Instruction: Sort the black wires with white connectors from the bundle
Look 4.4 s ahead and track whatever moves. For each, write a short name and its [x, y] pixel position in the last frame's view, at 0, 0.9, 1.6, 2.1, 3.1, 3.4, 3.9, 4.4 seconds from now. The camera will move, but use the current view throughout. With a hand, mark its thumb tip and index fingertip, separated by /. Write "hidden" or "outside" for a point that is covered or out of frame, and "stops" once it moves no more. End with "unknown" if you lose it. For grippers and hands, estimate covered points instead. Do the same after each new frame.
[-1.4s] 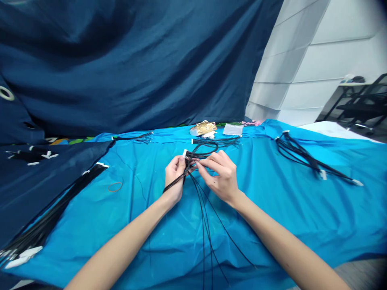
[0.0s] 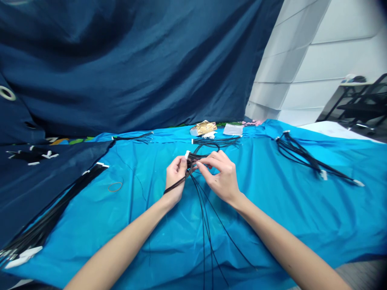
black wire bundle with white connectors: [192, 158] [188, 154] [184, 154] [186, 156] [190, 158] stops
left hand: [187, 157]/[192, 160] [184, 153]/[187, 157] [178, 153]/[180, 155] [182, 156]/[184, 157] [185, 155]/[190, 159] stops
right hand: [200, 163]/[198, 166] [200, 163]/[193, 155] [196, 170]/[189, 171] [193, 175]/[191, 180] [222, 149]/[217, 142] [201, 164]/[201, 164] stops

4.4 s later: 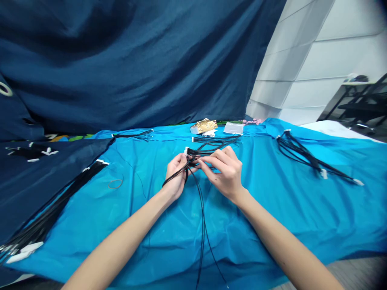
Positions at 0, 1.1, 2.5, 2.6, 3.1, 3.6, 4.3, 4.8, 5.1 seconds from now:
left hand: [188, 154]/[192, 158] [191, 155]/[195, 159] [186, 153]/[189, 157] [186, 155]/[191, 158] [191, 159]/[190, 163] [192, 161]/[191, 163] [186, 159]/[190, 160] [186, 153]/[191, 156] [188, 153]/[191, 156]
right hand: [201, 161]/[201, 162] [200, 162]/[199, 162] [192, 175]/[187, 172] [191, 175]/[186, 174] [191, 177]/[190, 177] [192, 176]/[188, 174] [225, 141]/[218, 138] [207, 159]/[203, 158] [202, 160]/[202, 164]

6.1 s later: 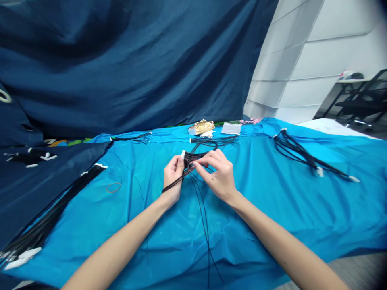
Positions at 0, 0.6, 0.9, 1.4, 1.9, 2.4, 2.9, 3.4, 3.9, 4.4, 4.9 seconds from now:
black wire bundle with white connectors: [189, 157] [181, 153] [182, 153] [180, 153] [181, 154] [180, 154] [185, 155] [191, 158] stops
left hand: [184, 157]/[189, 160] [173, 152]/[176, 154] [175, 154]/[178, 155] [174, 154]/[177, 154] [177, 153]/[180, 155] [176, 153]/[179, 155] [182, 154]/[187, 156] [187, 157]/[191, 160] stops
right hand: [196, 162]/[196, 166] [199, 165]/[200, 160] [204, 158]/[209, 157] [189, 175]/[187, 174] [189, 176]/[184, 176] [206, 155]/[200, 153] [200, 162]/[196, 161] [197, 163]/[196, 164] [196, 163]/[196, 165] [196, 163]/[197, 165] [197, 163]/[194, 161]

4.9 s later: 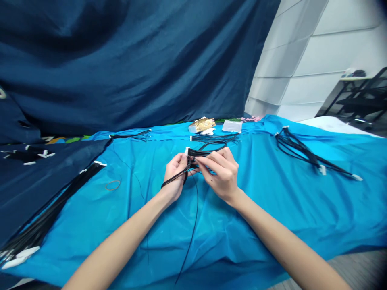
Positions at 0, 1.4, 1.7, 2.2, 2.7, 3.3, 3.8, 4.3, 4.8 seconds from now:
black wire bundle with white connectors: [192, 155] [181, 152] [186, 154] [189, 154] [189, 154] [191, 155] stops
left hand: [189, 154]/[194, 157] [177, 148]/[181, 150] [181, 150]/[186, 154] [184, 152]/[188, 156] [183, 152]/[187, 155] [185, 152]/[188, 156] [185, 153]/[189, 156] [188, 155]/[192, 159] [188, 155]/[192, 158]
right hand: [198, 161]/[196, 159] [199, 161]/[192, 160] [227, 142]/[225, 129] [198, 161]/[196, 166] [197, 163]/[196, 166] [199, 161]/[198, 167] [199, 161]/[198, 167] [197, 163]/[197, 169] [196, 159]/[198, 153]

